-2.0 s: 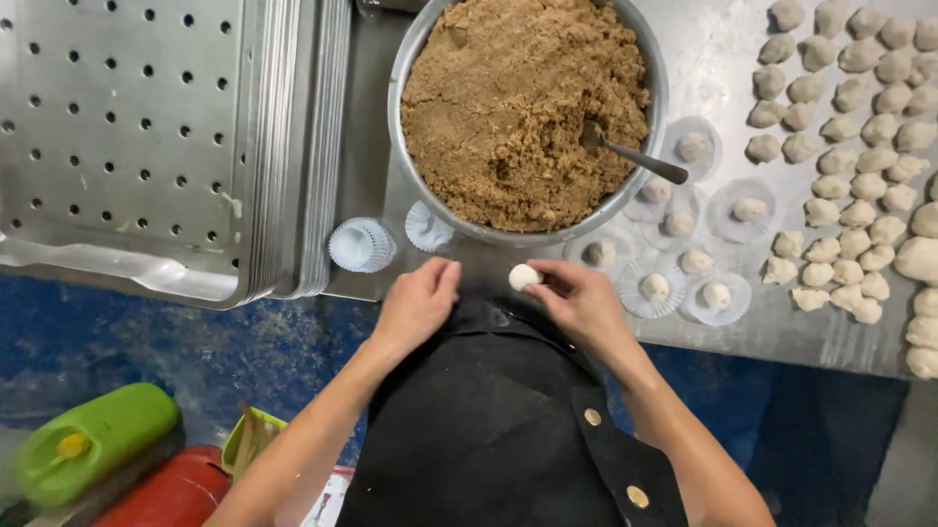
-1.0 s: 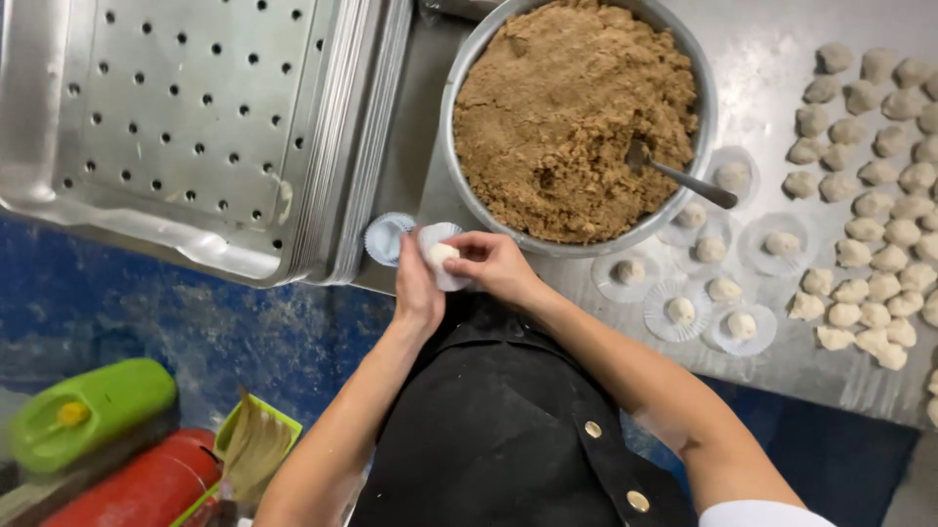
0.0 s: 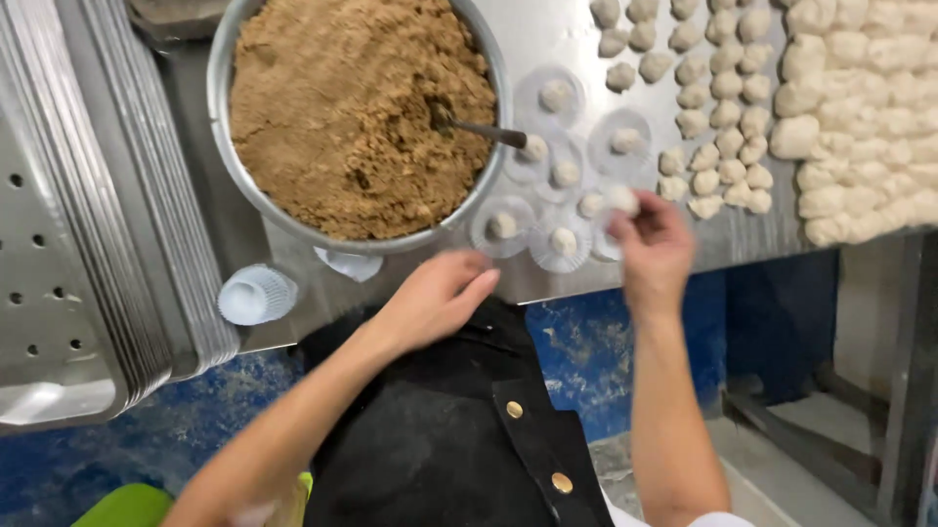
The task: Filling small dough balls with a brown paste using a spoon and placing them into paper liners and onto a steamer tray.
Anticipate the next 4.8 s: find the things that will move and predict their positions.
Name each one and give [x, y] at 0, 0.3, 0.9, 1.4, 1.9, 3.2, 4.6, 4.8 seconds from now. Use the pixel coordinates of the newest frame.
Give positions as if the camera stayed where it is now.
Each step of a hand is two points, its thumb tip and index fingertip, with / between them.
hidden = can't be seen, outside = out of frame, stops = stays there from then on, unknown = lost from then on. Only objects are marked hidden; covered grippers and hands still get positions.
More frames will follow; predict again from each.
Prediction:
filled dough ball: [621, 201] [598, 252] [158, 165] outside outside stops
white paper liner: [616, 208] [593, 259] [144, 165] outside outside stops
dough ball in paper liner: [503, 225] [506, 217] [162, 239] outside outside outside stops
dough ball in paper liner: [563, 242] [563, 242] hidden hidden hidden [587, 257] hidden hidden
dough ball in paper liner: [621, 230] [621, 230] hidden hidden hidden [669, 291] [42, 154] [55, 158]
left hand: [492, 280]/[486, 282] [515, 250]/[502, 238] [148, 266]/[182, 263] outside outside [569, 294]/[569, 280] unknown
right hand: [614, 217]/[630, 195] [596, 261]/[606, 247] [201, 184]/[169, 105] outside outside [665, 288]/[680, 278] outside [0, 179]/outside

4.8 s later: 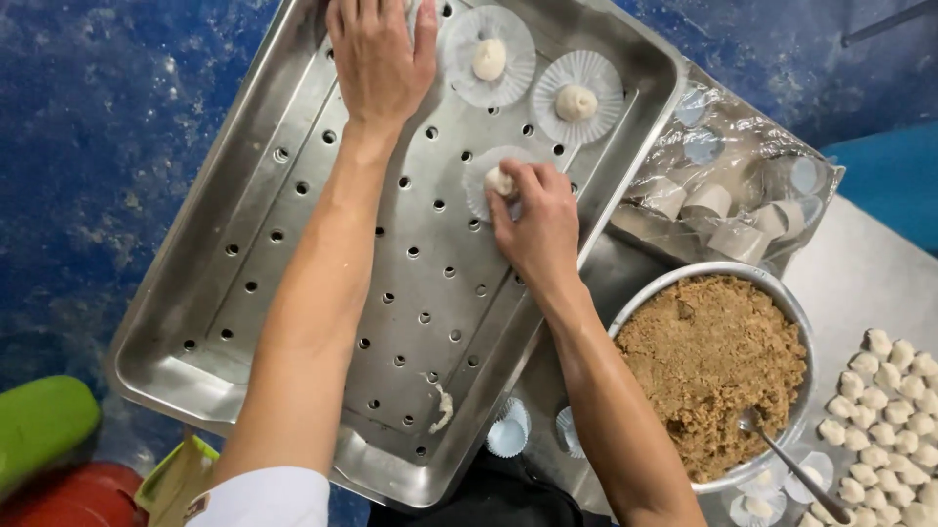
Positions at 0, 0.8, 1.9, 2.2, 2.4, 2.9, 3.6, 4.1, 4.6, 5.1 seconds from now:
dough ball in paper liner: [500, 181] [479, 109] [479, 109] [479, 109] [479, 109] [478, 120] [477, 137] [478, 147] [500, 117] [500, 117]
dough ball in paper liner: hidden hidden outside [889, 521] [729, 400] [346, 97] [388, 85] stops
dough ball in paper liner: hidden hidden [756, 464] outside [561, 329] [271, 15] [280, 30] [296, 42] [309, 2] [309, 2]
left hand: [429, 5]/outside [610, 225]/[639, 148] [722, 473]/[720, 457] outside/[746, 502] [527, 284]/[533, 261] [345, 42]/[338, 31] [325, 55]/[325, 34] [303, 45]/[298, 12] [338, 54]/[348, 21] outside
right hand: [492, 196]/[505, 165] [880, 485]/[917, 478] [757, 523]/[763, 520] [860, 504]/[862, 498] [702, 378]/[729, 346] [369, 124]/[373, 73] [471, 153]/[482, 125] [472, 196]/[496, 142] [693, 444]/[717, 428] [803, 492]/[819, 490]

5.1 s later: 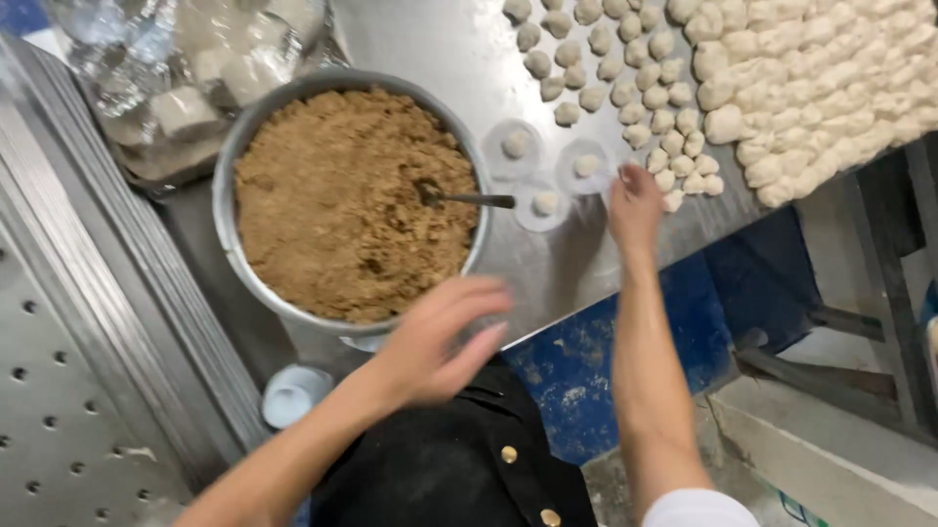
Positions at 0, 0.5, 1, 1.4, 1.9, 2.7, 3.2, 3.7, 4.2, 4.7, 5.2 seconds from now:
dough ball in paper liner: [545, 203] [533, 208] outside outside outside stops
dough ball in paper liner: [586, 165] [598, 225] [219, 269] outside outside outside outside stops
dough ball in paper liner: [516, 143] [516, 143] [516, 143] hidden hidden [565, 84] [52, 369] [3, 426] outside outside outside
small piece of dough: hidden hidden hidden hidden hidden hidden hidden hidden [634, 221] [648, 210] [374, 444]
left hand: [487, 326]/[494, 298] [537, 238]/[532, 230] [32, 385]/[41, 367] outside outside [58, 367]/[4, 361] outside outside outside/[457, 479] [568, 479]/[607, 433] [290, 315]/[349, 232]
right hand: [617, 175]/[630, 159] [590, 223]/[601, 210] [245, 280]/[219, 226] outside [292, 246]/[282, 209] [553, 89]/[560, 84] [88, 380]/[21, 332] [53, 438]/outside [502, 209]/[502, 191] [647, 199]/[648, 195] [395, 375]/[353, 299]

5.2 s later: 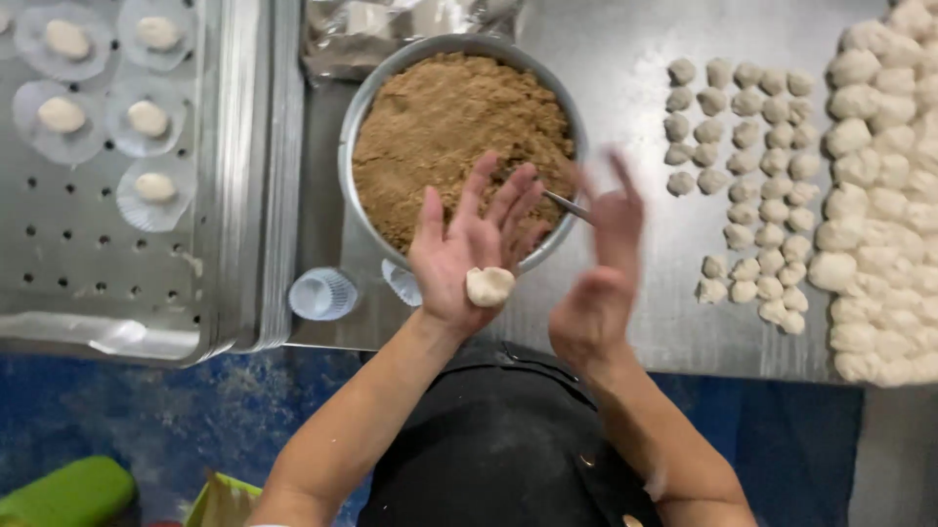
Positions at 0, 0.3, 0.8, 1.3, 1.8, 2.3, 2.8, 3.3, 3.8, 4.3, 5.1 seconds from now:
small piece of dough: [490, 285] [418, 328] [429, 329] [438, 329] [456, 232] [488, 246] [457, 247] [445, 249] [495, 228] [461, 234] [436, 232]
metal spoon: [564, 203] [564, 203] [564, 203] [564, 203] [564, 203] [564, 203] [564, 203] [551, 196] [526, 193] [542, 197] [550, 197]
left hand: [440, 191]/[510, 157] [401, 240]/[496, 198] [386, 211]/[466, 146] [393, 245]/[450, 178] [461, 234]/[468, 224] [477, 238]/[484, 231] [460, 247]/[474, 242] [448, 257]/[455, 240] [500, 237]/[506, 226] [459, 235]/[471, 233] [442, 235]/[451, 227]
right hand: [521, 252]/[508, 189] [438, 203]/[463, 115] [421, 260]/[433, 154] [482, 306]/[485, 292] [484, 280]/[483, 234] [509, 259]/[504, 252] [475, 286]/[472, 232] [572, 224]/[587, 212] [524, 216]/[518, 214] [548, 204]/[538, 193] [543, 184]/[533, 182]

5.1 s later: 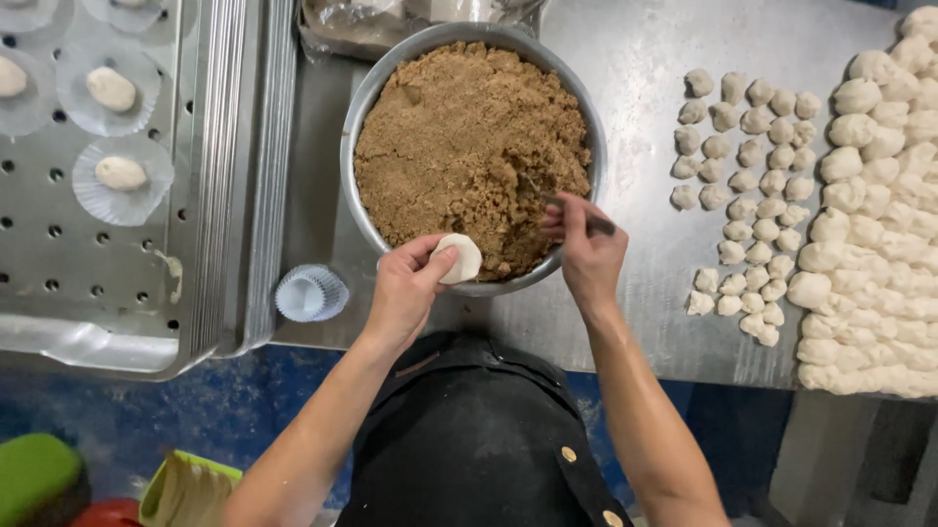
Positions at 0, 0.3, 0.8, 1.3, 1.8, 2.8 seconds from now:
small piece of dough: [457, 259] [449, 244] [496, 192] [484, 200] [486, 200] [482, 215]
metal spoon: [569, 212] [576, 193] [552, 225] [586, 235] [569, 242] [562, 246]
left hand: [454, 249]/[463, 238] [449, 244]/[456, 229] [507, 191]/[510, 181] [497, 198]/[498, 181] [499, 199]/[502, 188] [486, 210]/[492, 197]
right hand: [567, 203]/[554, 196] [602, 194]/[581, 189] [559, 249]/[562, 232] [601, 258]/[600, 233] [586, 269]/[583, 244] [580, 273]/[577, 249]

